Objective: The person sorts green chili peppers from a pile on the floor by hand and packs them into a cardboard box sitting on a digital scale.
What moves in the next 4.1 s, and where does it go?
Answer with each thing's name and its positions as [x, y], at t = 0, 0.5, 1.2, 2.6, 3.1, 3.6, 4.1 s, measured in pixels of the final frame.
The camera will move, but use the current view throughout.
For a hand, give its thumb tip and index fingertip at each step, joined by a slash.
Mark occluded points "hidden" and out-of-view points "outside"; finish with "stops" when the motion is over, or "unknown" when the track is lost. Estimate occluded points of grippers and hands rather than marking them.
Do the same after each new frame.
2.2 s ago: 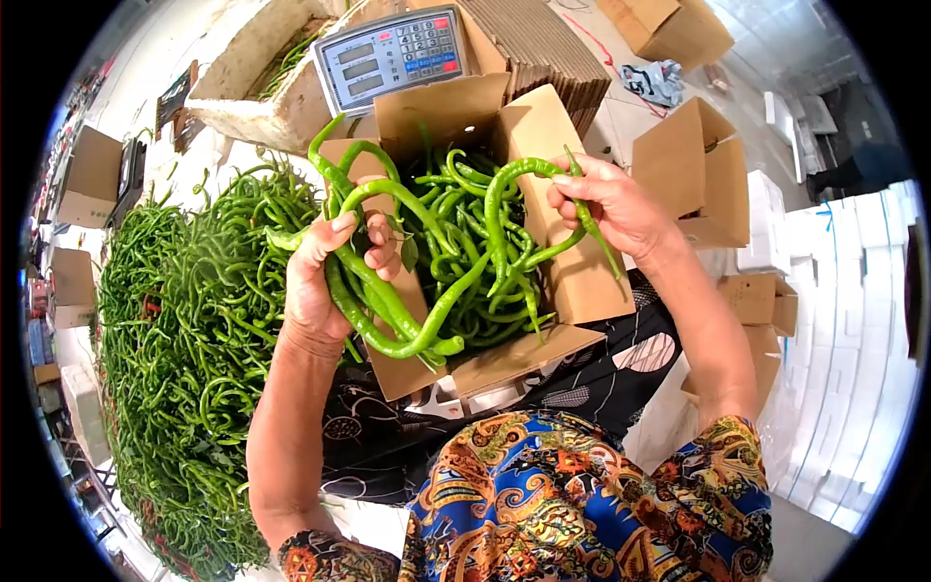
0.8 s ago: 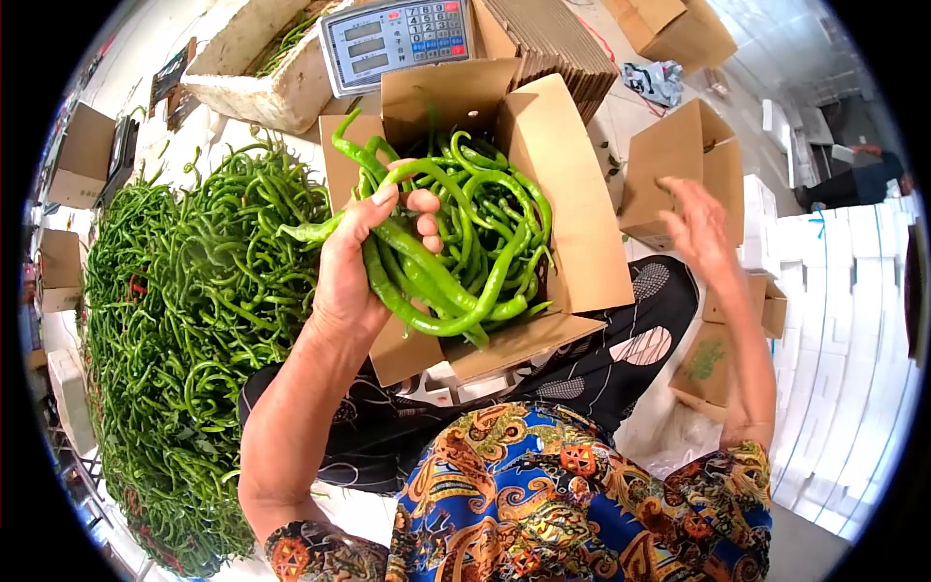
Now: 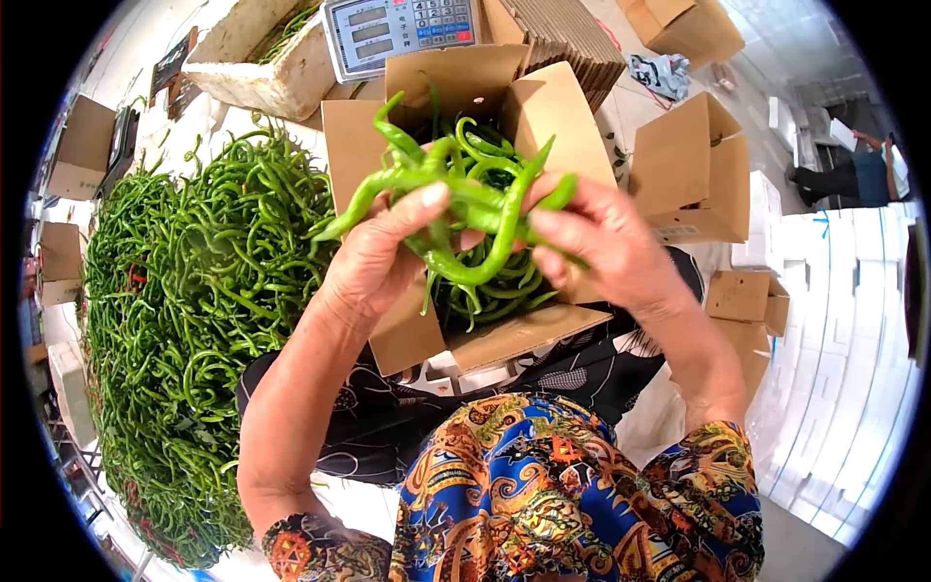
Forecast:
pair of green chili peppers: hidden [618, 178] [513, 184] hidden hidden hidden hidden
few long green chili peppers: hidden hidden hidden [487, 153] [468, 164] [516, 119] [493, 162]
left hand: [436, 184]/[449, 161] [434, 207]/[436, 185] [450, 253]/[481, 179] [398, 230]/[388, 229] [406, 320]/[415, 268] [418, 284]/[432, 237] [419, 211]/[404, 191]
right hand: [539, 215]/[513, 209] [657, 193]/[646, 190] [573, 156]/[533, 140] [541, 192]/[542, 181] [515, 191]/[512, 146] [536, 127]/[534, 122] [526, 150]/[528, 140]

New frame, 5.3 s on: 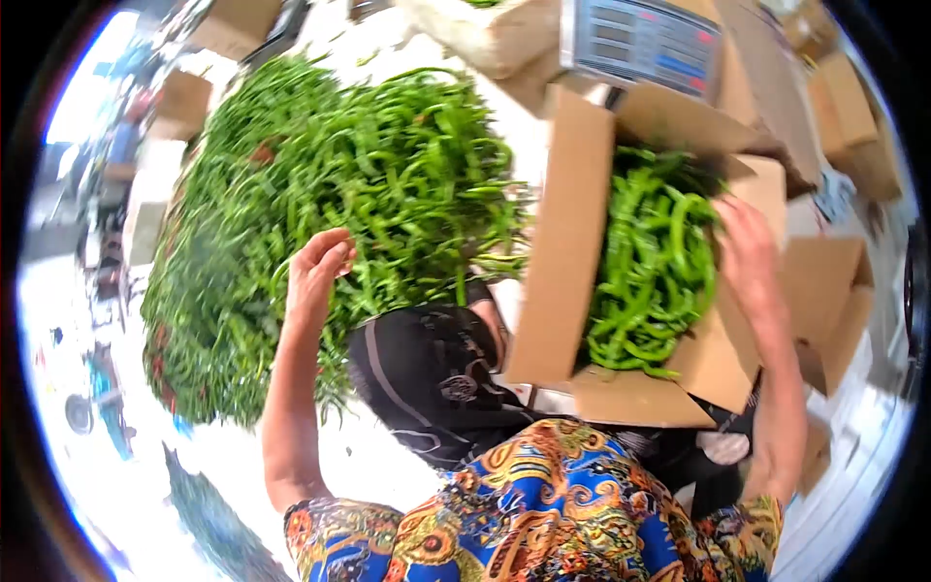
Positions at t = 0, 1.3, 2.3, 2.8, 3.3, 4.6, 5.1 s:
left hand: [341, 247]/[346, 236] [273, 245]/[264, 252] outside [283, 282]/[256, 285] [290, 275]/[271, 261] [261, 316]/[257, 310] [281, 316]/[279, 306]
right hand: [725, 235]/[718, 204] [684, 264]/[683, 248] [674, 262]/[681, 246] [671, 265]/[674, 241] [678, 267]/[684, 246] [671, 271]/[670, 243] [665, 272]/[664, 243]

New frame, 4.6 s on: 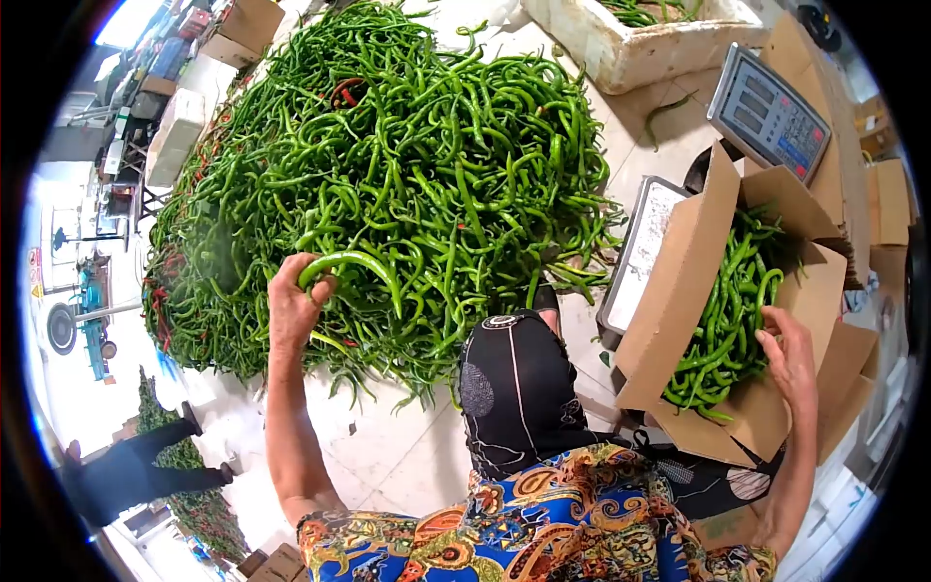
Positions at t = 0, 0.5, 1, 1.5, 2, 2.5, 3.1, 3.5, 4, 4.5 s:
bunch of green chili peppers: [349, 269] [373, 270] [326, 230] [548, 174] [636, 222] [740, 283] [820, 377] [818, 390] [807, 390] [774, 378]
long arched green chili pepper: hidden hidden hidden hidden hidden hidden [825, 273] [767, 323] hidden hidden
green pepper leaf: hidden hidden hidden [550, 290] [698, 372] hidden hidden hidden hidden hidden
left hand: [328, 279]/[321, 270] [361, 286]/[356, 273] [271, 229]/[283, 214] [493, 144]/[534, 127] [647, 221]/[657, 210] [779, 276]/[790, 274] [803, 331]/[790, 296] [766, 346]/[745, 336] [827, 368]/[842, 328] [888, 308]/[885, 298]
right hand: [763, 335]/[767, 311] [759, 335]/[764, 311] [770, 342]/[774, 319] [743, 416]/[737, 394] [708, 413]/[697, 413] [746, 478]/[830, 425] [843, 405]/[844, 357] [832, 419]/[840, 362] [819, 426]/[829, 362] [796, 412]/[798, 347]

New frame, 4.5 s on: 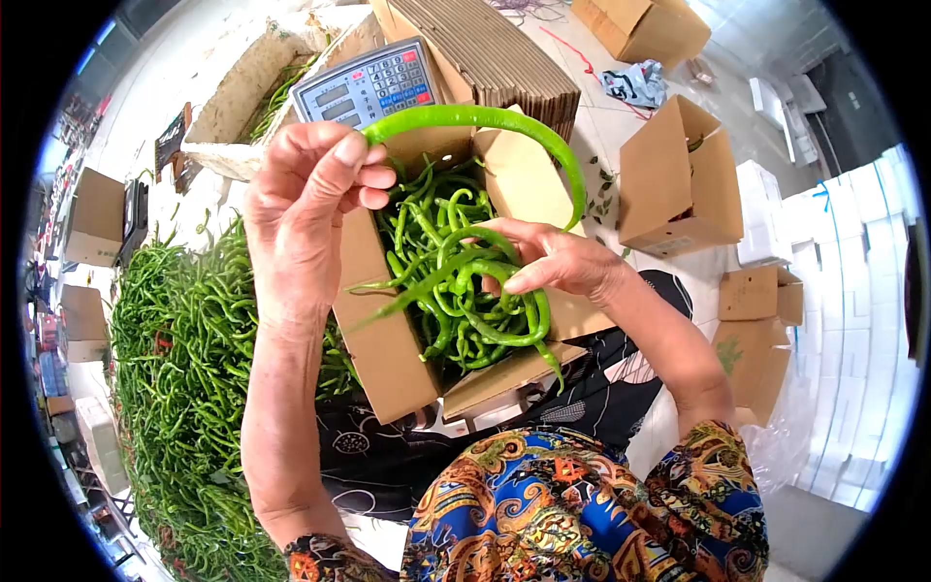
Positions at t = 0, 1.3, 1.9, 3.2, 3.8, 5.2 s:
bunch of green chili peppers: [480, 284] [464, 305] hidden hidden hidden hidden
left hand: [362, 147]/[364, 143] [361, 317]/[363, 290] [383, 315]/[386, 310] [359, 312]/[363, 306] [363, 324]/[368, 321] [226, 351]/[218, 353]
right hand: [510, 290]/[464, 243] [536, 332]/[513, 314] [544, 209]/[557, 184] [548, 232]/[553, 244] [552, 243]/[555, 242] [486, 351]/[465, 338]

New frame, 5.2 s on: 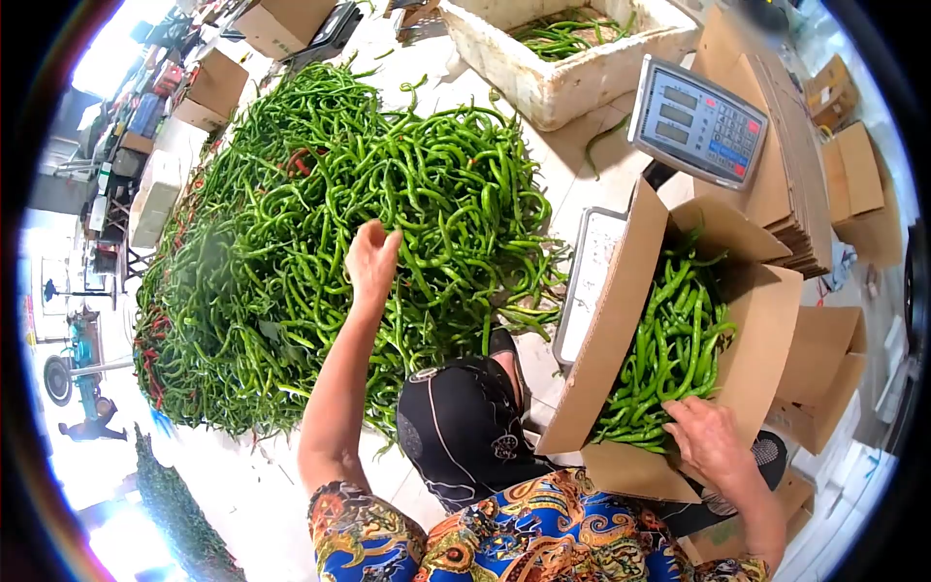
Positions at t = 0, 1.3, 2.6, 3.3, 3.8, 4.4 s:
bunch of green chili peppers: hidden [378, 158] [328, 177] [562, 287] [670, 376] [683, 444]
straight broken green chili pepper: hidden hidden hidden [684, 359] [757, 425] [824, 177]
left hand: [397, 234]/[380, 227] [398, 171]/[360, 148] [271, 192]/[307, 166] [467, 272]/[563, 241] [672, 362]/[692, 302] [685, 446]/[700, 389]
right hand: [677, 431]/[671, 410] [635, 395]/[628, 379] [640, 420]/[638, 404] [711, 390]/[718, 358] [761, 444]/[740, 442] [842, 230]/[820, 215]

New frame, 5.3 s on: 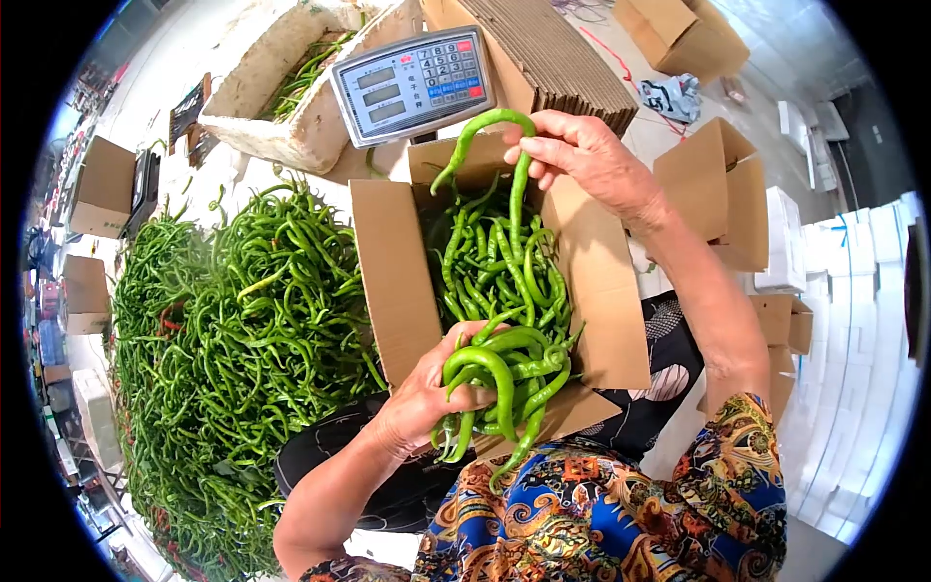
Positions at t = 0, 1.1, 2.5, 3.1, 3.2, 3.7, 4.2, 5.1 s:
bunch of green chili peppers: [506, 381] [497, 282] [547, 286] [422, 230] [434, 266] [506, 296] [506, 304] hidden
pair of slender green chili peppers: hidden hidden hidden [622, 357] [618, 357] [555, 358] hidden hidden
left hand: [497, 397]/[502, 329] [534, 346]/[502, 253] [519, 330]/[502, 259] [384, 289]/[394, 248] [391, 316]/[403, 265] [459, 362]/[492, 333] [481, 403]/[503, 381] [476, 273]/[476, 238]
right hand: [523, 148]/[505, 145] [541, 341]/[525, 260] [570, 274]/[545, 255] [633, 292]/[597, 283] [625, 293]/[590, 283] [564, 322]/[563, 306] [585, 384]/[575, 378] [564, 338]/[555, 306]

